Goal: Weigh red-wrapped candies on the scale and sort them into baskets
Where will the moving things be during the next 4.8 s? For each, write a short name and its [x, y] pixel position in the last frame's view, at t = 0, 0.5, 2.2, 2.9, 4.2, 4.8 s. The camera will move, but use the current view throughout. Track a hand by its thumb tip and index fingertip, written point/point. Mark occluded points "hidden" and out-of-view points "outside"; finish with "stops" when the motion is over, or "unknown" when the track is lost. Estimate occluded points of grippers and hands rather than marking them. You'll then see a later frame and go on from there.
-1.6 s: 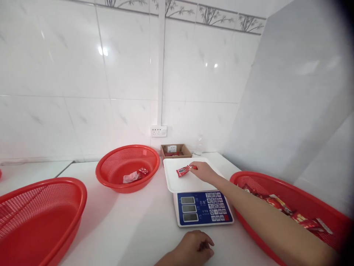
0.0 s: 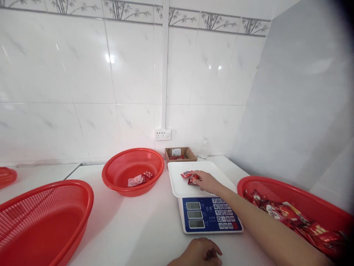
red-wrapped candy: hidden hidden hidden [277, 195] [202, 196] [181, 182]
left hand: [220, 264]/[223, 256] [220, 264]/[223, 257] [220, 256]/[222, 254] [221, 257]/[223, 254] [219, 246]/[216, 240] [222, 254]/[220, 248]

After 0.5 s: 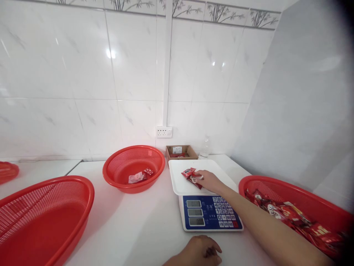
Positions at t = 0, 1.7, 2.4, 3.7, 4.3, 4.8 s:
red-wrapped candy: hidden hidden [281, 195] [203, 195] [182, 180] [183, 180]
left hand: [220, 262]/[223, 255] [220, 255]/[222, 252] [221, 255]/[223, 253] [220, 245]/[216, 239] [223, 253]/[220, 247] outside/[226, 261]

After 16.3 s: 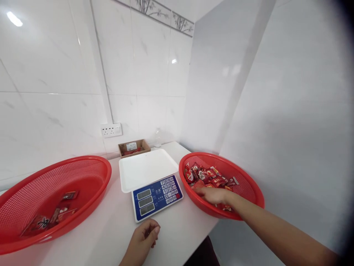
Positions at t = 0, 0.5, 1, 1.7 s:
red and orange candy packet: hidden hidden [207, 190] [169, 171]
left hand: [160, 226]/[159, 231] [162, 228]/[161, 231] [162, 228]/[161, 231] [161, 233]/[161, 232]
right hand: [199, 198]/[193, 195] [215, 199]/[213, 183] [214, 204]/[206, 198] [168, 166]/[167, 164]

